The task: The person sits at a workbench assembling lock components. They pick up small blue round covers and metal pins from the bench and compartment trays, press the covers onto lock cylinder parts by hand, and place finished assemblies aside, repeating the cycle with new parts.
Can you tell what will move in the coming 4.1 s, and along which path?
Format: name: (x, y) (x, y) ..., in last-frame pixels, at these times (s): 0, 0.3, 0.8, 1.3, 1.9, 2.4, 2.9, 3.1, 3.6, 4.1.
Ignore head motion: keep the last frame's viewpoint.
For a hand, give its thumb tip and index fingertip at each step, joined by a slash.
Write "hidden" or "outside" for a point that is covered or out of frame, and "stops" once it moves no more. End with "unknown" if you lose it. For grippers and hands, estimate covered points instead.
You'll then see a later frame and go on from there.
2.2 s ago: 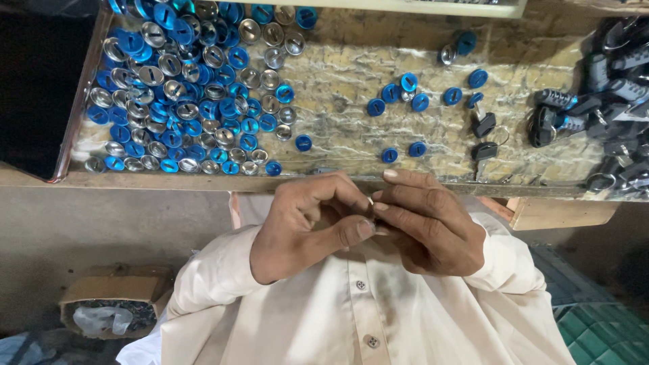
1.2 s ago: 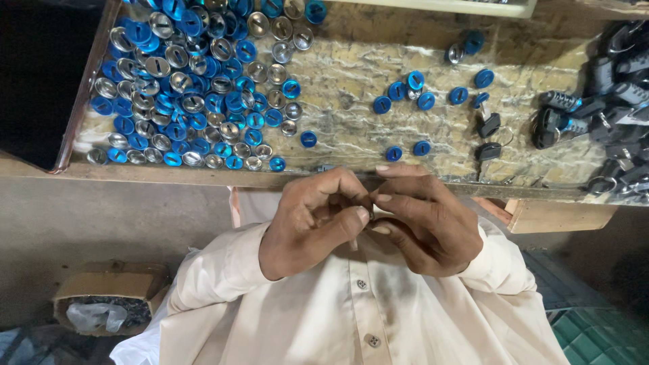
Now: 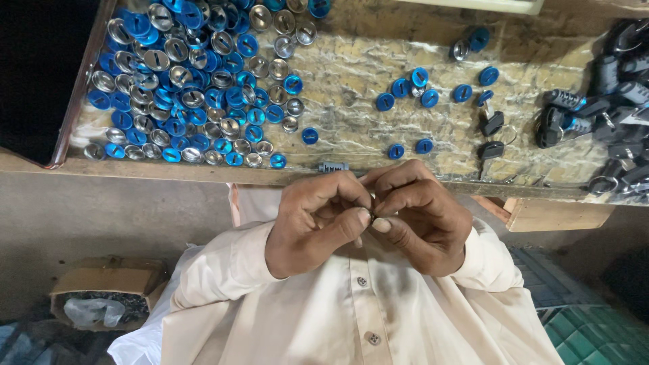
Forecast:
small round metal lock insert: (372, 210) (373, 212) (377, 220) (375, 215) (376, 212) (379, 211) (379, 212) (379, 211) (381, 211) (346, 204)
left hand: (360, 215)/(365, 213) (363, 215)/(364, 215) (368, 220)/(370, 221) (367, 216)/(367, 217) (367, 211)/(364, 211) (365, 210)/(367, 211) (369, 211)/(368, 210) (370, 213)/(369, 214) (370, 212)/(372, 214) (333, 202)/(341, 200)
right hand: (378, 225)/(383, 212) (380, 223)/(388, 213) (379, 231)/(382, 225) (384, 229)/(395, 209) (389, 211)/(389, 205) (392, 213)/(396, 203) (393, 215)/(393, 209) (395, 220)/(393, 213) (383, 221)/(390, 212) (387, 193)/(399, 166)

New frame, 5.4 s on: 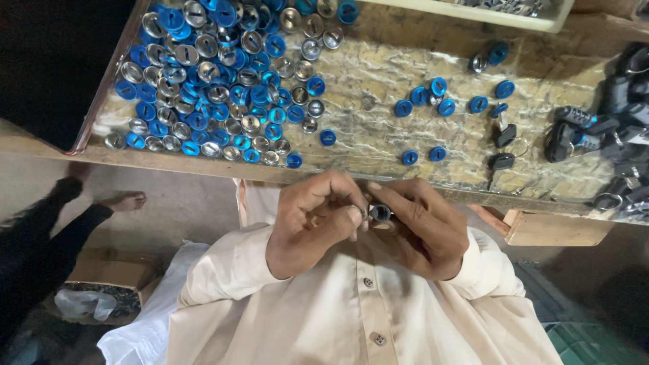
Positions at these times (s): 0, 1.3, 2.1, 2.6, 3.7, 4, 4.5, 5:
small round metal lock insert: (364, 213) (366, 220) (371, 212) (377, 209) hidden hidden hidden hidden
grey lock cylinder: (380, 213) (374, 225) (377, 216) (384, 213) (387, 190) (390, 195) (399, 193) (401, 197)
left hand: (352, 214)/(358, 212) (356, 226)/(349, 221) (360, 215)/(356, 211) (367, 212)/(362, 209) (378, 201)/(386, 191) (384, 205)/(391, 196) (385, 196)/(389, 188) (369, 200)/(378, 189)
right hand: (383, 220)/(379, 185) (381, 241)/(378, 204) (389, 226)/(383, 199) (390, 225)/(387, 197) (394, 222)/(400, 188) (393, 215)/(406, 193) (404, 207)/(405, 193) (404, 208)/(408, 202)

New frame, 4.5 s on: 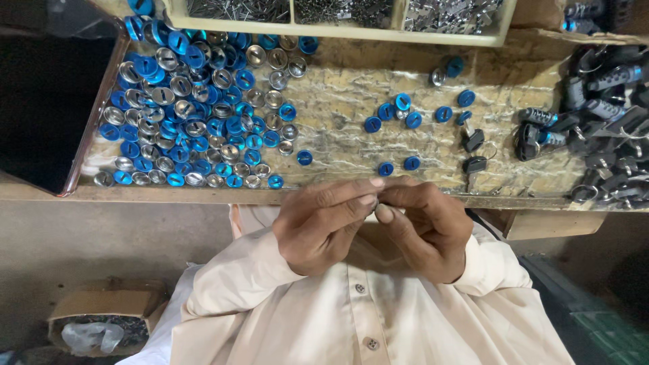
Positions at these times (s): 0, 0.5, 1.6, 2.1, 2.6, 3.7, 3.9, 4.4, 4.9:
grey lock cylinder: (376, 204) (378, 208) (351, 202) (359, 193) (367, 190) (368, 207) (368, 209) (383, 252) (344, 208)
blue slotted cap: hidden hidden hidden hidden hidden (372, 207) (372, 207) (397, 258) (350, 208)
left hand: (368, 206)/(368, 199) (353, 211)/(357, 201) (339, 208)/(342, 197) (357, 202)/(352, 195) (363, 198)/(363, 192) (353, 205)/(358, 192) (349, 210)/(345, 188) (377, 264)/(382, 235) (345, 216)/(351, 196)
right hand: (389, 214)/(389, 201) (389, 215)/(392, 209) outside unknown

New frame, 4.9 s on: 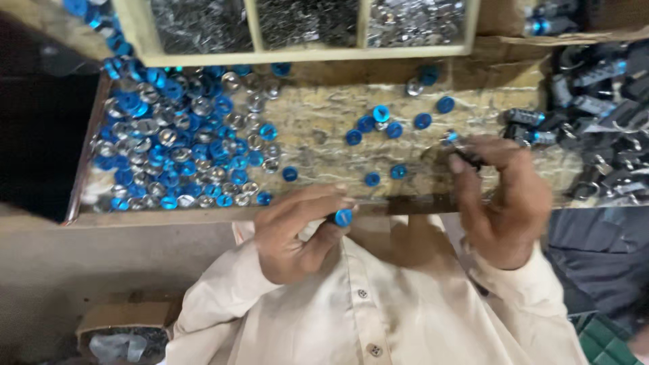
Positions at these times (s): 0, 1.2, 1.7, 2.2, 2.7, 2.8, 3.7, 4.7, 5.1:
grey lock cylinder: (338, 218) (320, 216) (323, 205) (330, 208) (333, 205) (336, 205) (336, 206) outside hidden
blue slotted cap: (344, 217) (325, 215) (326, 204) (334, 207) (336, 204) (340, 204) (342, 204) outside hidden
black-headed keys on a ring: (469, 158) (502, 175) (489, 140) stops
black-headed keys on a ring: hidden hidden hidden hidden hidden hidden (381, 208) outside hidden
grey lock cylinder with blue cap: hidden hidden outside outside outside outside outside outside (439, 85)
left hand: (341, 225)/(343, 206) (329, 217)/(328, 200) (330, 208)/(328, 187) (337, 210)/(336, 191) (337, 208)/(338, 189) (337, 207)/(340, 189) (342, 211)/(342, 191) (339, 216)/(337, 180) (352, 231)/(350, 196)
right hand: (450, 166)/(461, 154) (481, 168)/(501, 151) unknown

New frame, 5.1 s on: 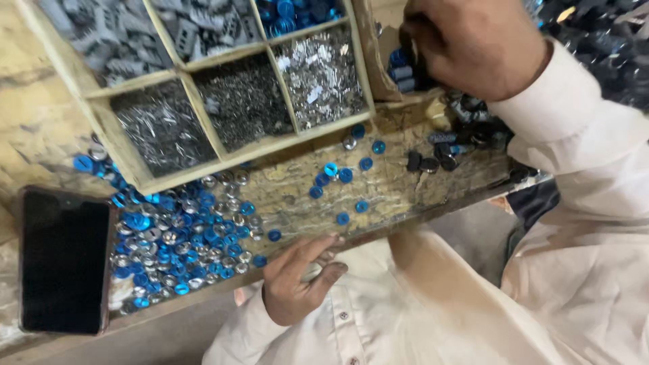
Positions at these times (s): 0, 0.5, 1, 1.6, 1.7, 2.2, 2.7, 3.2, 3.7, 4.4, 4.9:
black-headed keys on a ring: (422, 163) (422, 163) (409, 163) (461, 185) (461, 188) (411, 232) (381, 227) (375, 253) (359, 250) (346, 248) (353, 242)
grey lock cylinder with blue cap: (363, 135) (325, 272) (312, 242) (292, 252) (348, 263) (330, 250) (343, 264) (344, 251) (340, 254) (334, 245) (330, 237)
blue slotted cap: (361, 206) (361, 206) (361, 206) (290, 226) (270, 226) stops
blue slotted cap: (316, 192) (316, 192) (276, 190) (250, 187) stops
blue slotted cap: (321, 179) (321, 179) (285, 177) (245, 172) stops
left hand: (342, 265)/(330, 235) (342, 278)/(338, 255) (314, 230)/(301, 225) (300, 251)/(288, 247) (352, 265)/(332, 255) (333, 257)/(323, 240) (326, 268)/(347, 249) (342, 257)/(334, 237) (336, 259)/(332, 237) (333, 252)/(327, 231) (336, 253)/(326, 233)
right hand: (422, 34)/(422, 16) (410, 212)/(408, 187) (416, 179)/(411, 163) (472, 186)/(469, 169) (464, 189)/(464, 169) (420, 242)/(421, 209) (414, 238)/(392, 217) (383, 257)/(376, 240) (370, 242)/(364, 234) (356, 252)/(356, 233) (367, 250)/(353, 230)

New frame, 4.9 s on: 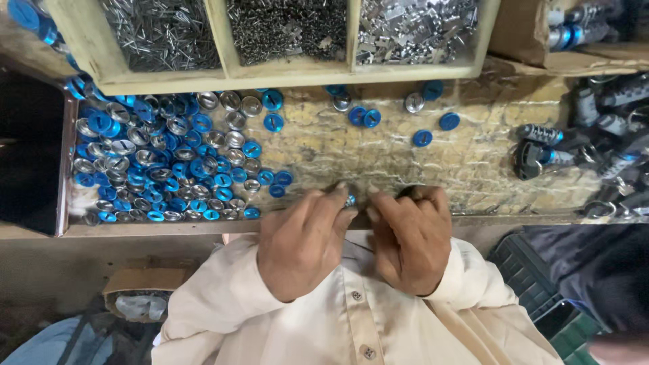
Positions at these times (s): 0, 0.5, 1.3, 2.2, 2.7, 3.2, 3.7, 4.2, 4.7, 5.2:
black-headed keys on a ring: (373, 215) (384, 238) (394, 173) (385, 224) (376, 215) (365, 186) (353, 173) (353, 172) (400, 177) (436, 167)
grey lock cylinder with blue cap: (349, 201) (353, 219) (354, 173) (341, 205) (340, 203) (338, 171) (331, 158) (330, 157) (332, 175) (339, 193)
left hand: (349, 218)/(345, 194) (342, 225)/(346, 206) (360, 184)/(352, 167) (334, 216)/(335, 199) (343, 208)/(332, 195) (341, 180)/(333, 166) (332, 163)/(324, 153) (334, 160)/(326, 152) (336, 183)/(331, 170) (339, 198)/(337, 180)
right hand: (383, 223)/(377, 199) (400, 245)/(398, 229) (394, 170)/(399, 165) (402, 230)/(409, 209) (388, 222)/(383, 211) (365, 197)/(367, 185) (353, 175)/(364, 172) (348, 176)/(355, 175) (399, 185)/(401, 176) (433, 177)/(439, 166)

